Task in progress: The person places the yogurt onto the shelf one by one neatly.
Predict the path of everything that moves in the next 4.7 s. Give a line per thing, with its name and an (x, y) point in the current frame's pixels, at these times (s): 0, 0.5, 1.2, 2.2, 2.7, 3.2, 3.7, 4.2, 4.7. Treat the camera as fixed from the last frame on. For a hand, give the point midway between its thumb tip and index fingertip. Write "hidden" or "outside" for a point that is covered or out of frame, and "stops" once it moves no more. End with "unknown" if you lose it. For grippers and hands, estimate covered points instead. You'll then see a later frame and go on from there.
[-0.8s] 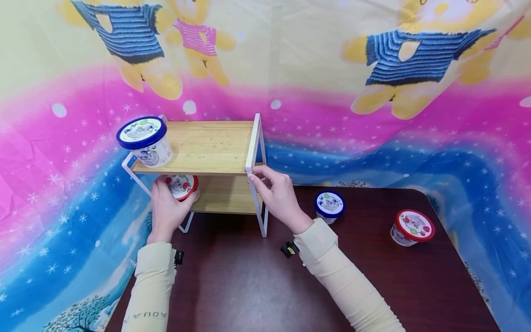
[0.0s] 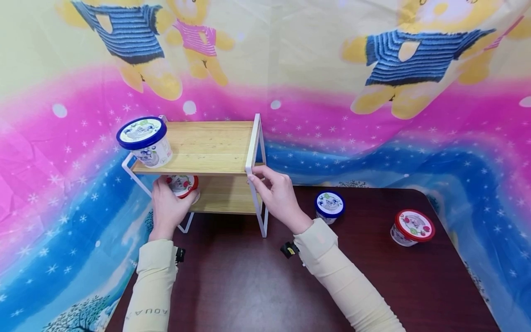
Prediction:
left hand: (183, 181) (184, 179) (182, 178) (169, 180) (150, 182) (135, 178) (128, 167) (131, 161) (133, 166)

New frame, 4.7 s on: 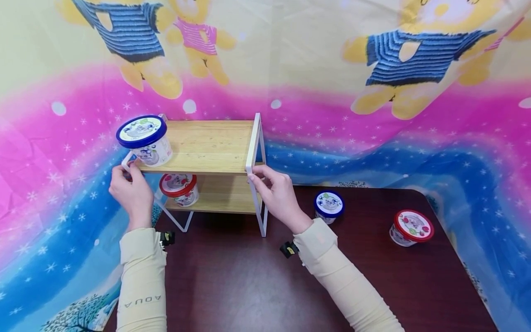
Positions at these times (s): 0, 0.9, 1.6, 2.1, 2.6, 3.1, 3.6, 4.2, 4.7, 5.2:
right hand: (251, 175) (252, 173) (265, 181) (272, 185) (282, 188) (294, 185) (305, 184) (320, 182) (334, 180) (339, 183)

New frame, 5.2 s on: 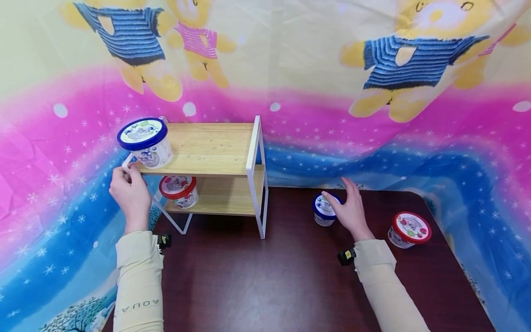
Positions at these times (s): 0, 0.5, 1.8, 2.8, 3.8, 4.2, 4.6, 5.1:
blue-lidded yogurt cup: (325, 209) (325, 209) (325, 208) (324, 207) (321, 206) (319, 205) (316, 202) (312, 201)
right hand: (338, 185) (337, 191) (332, 204) (330, 203) (327, 202) (322, 200) (319, 197) (316, 197)

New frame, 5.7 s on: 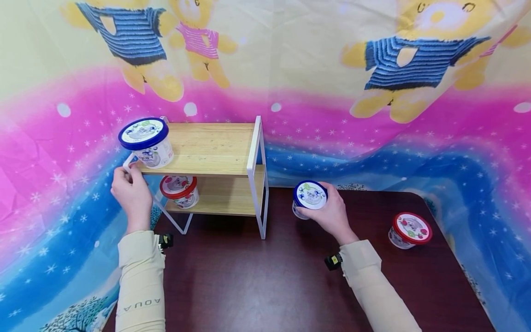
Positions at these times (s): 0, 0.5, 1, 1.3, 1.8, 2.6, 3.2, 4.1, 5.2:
blue-lidded yogurt cup: (309, 199) (307, 198) (306, 197) (305, 197) (302, 197) (291, 198) (281, 199) (259, 206) (235, 200)
right hand: (312, 195) (309, 194) (308, 194) (307, 194) (303, 194) (292, 197) (281, 200) (258, 206) (232, 199)

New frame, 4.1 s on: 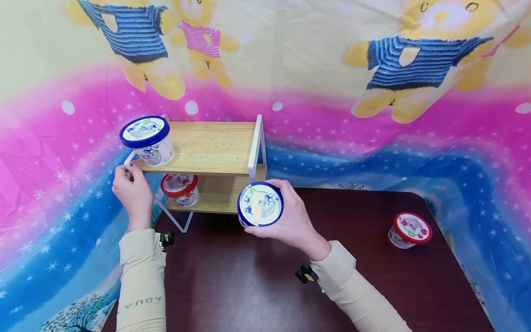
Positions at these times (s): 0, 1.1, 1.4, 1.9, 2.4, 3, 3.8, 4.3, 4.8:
blue-lidded yogurt cup: (260, 205) (236, 199) (230, 195) (222, 181) (216, 168) (214, 144) (216, 126) (212, 128) (213, 134)
right hand: (259, 205) (233, 198) (228, 194) (220, 180) (214, 167) (214, 141) (216, 122) (213, 121) (213, 126)

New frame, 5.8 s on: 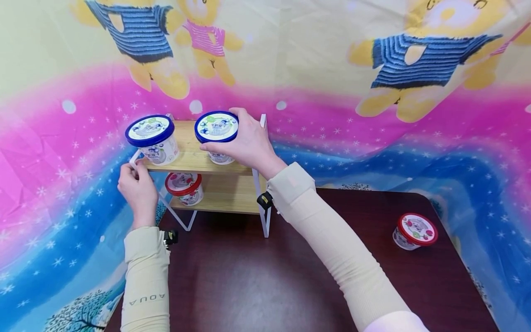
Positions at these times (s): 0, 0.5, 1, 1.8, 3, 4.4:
right hand: (219, 126) (219, 126) (218, 126) (222, 122) (223, 126) (218, 156)

